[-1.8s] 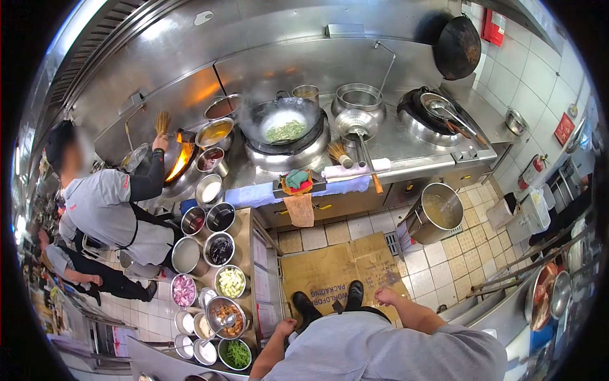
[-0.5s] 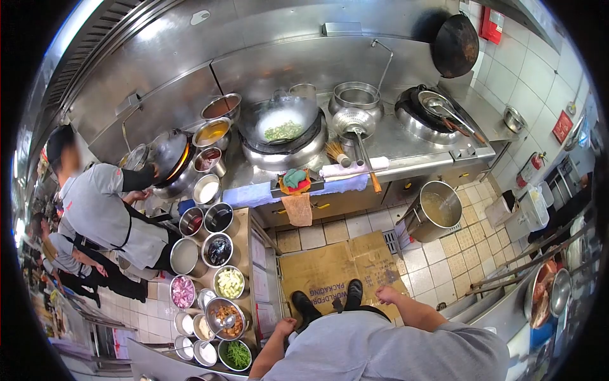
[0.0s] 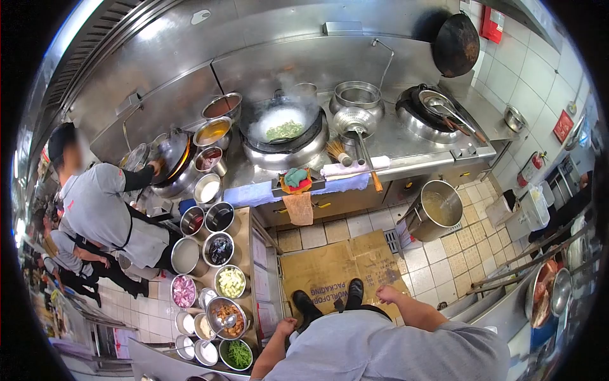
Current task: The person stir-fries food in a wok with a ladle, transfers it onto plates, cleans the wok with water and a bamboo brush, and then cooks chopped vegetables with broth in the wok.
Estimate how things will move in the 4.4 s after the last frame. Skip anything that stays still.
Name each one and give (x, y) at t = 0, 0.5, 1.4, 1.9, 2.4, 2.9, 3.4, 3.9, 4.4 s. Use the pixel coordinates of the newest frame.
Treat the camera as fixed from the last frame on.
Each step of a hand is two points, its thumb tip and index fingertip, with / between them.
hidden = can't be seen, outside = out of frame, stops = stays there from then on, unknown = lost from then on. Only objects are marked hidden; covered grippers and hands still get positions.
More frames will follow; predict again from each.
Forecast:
right hand: (375, 294)/(376, 295) (373, 288)/(375, 287) (437, 208)/(388, 189) (423, 228)/(372, 209) (353, 305)/(355, 305) (378, 290)/(379, 293) (372, 296)/(373, 298) (370, 295)/(371, 296) (375, 293)/(377, 296)

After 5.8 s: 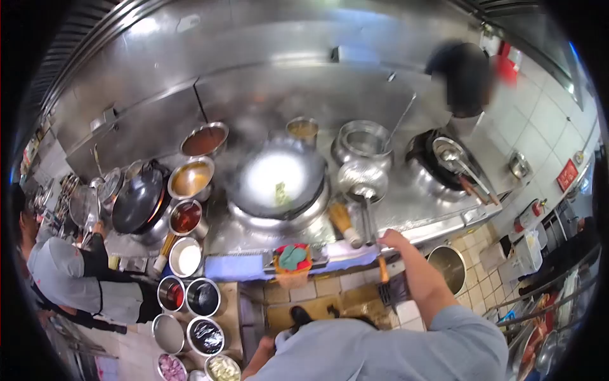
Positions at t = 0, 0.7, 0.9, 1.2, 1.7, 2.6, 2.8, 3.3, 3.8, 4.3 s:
steel ladle with wooden handle: (371, 227) (351, 215) (332, 214) (309, 183) (300, 196) (308, 216) (313, 216) (324, 221) (338, 217) (310, 205)
left hand: (277, 339)/(278, 339) (274, 316)/(273, 315) (272, 309)/(274, 309) (269, 320)/(269, 318) (267, 343)/(265, 341) (269, 321)/(267, 321) (275, 308)/(274, 308) (287, 213)/(279, 218) (287, 213)/(281, 216) (288, 230)/(282, 209)
right hand: (375, 245)/(382, 243) (387, 244)/(384, 226) (361, 231)/(356, 216) (318, 201)/(317, 195) (309, 205)/(307, 206) (313, 249)/(314, 255) (319, 250)/(321, 257) (328, 255)/(330, 259) (372, 244)/(369, 227) (309, 237)/(315, 235)

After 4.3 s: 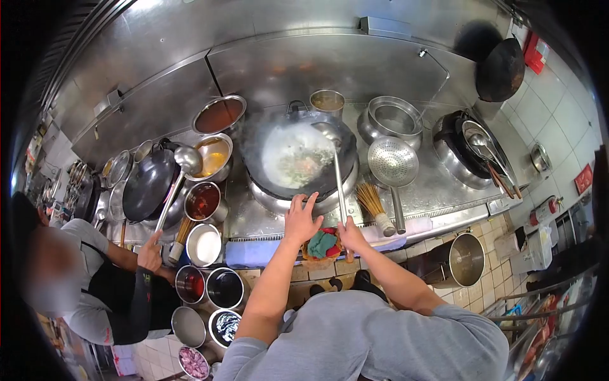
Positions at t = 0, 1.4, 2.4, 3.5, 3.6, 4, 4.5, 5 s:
steel ladle with wooden handle: (340, 186) (390, 178) (363, 206) (365, 190) (365, 192) (366, 194) (366, 193) (338, 209)
left hand: (320, 217)/(315, 195) (358, 276)/(350, 259) (317, 199)/(309, 201) stops
right hand: (340, 222)/(346, 220) (395, 227)/(397, 231) (365, 243)/(367, 249) (374, 218)/(373, 217) (375, 219)/(373, 218) (377, 227)/(374, 224) (375, 223)/(373, 222) (362, 221)/(348, 225)

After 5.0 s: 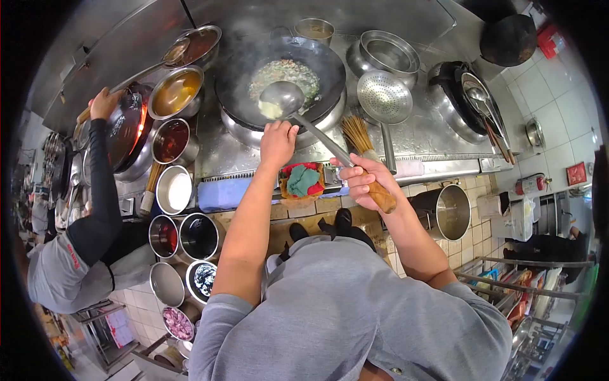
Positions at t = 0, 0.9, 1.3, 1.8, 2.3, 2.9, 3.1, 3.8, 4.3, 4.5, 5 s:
steel ladle with wooden handle: (325, 141) (374, 172) (398, 139) (405, 143) (419, 69) (424, 71) (437, 91) (407, 152) (398, 148) stops
black wok with loop handles: (280, 83) (285, 81) (278, 83) (284, 80) (294, 77) (294, 78) (290, 81) (285, 84) (277, 85) (276, 82) (281, 80)
right hand: (354, 157)/(336, 161) (391, 203)/(381, 197) (411, 183)/(403, 173) (407, 177)/(404, 171) (413, 87)/(417, 89) (434, 76)/(423, 72) (451, 101)/(439, 97) (418, 192)/(412, 182) (402, 185)/(410, 170) (417, 185)/(416, 183) (370, 241)/(372, 240)

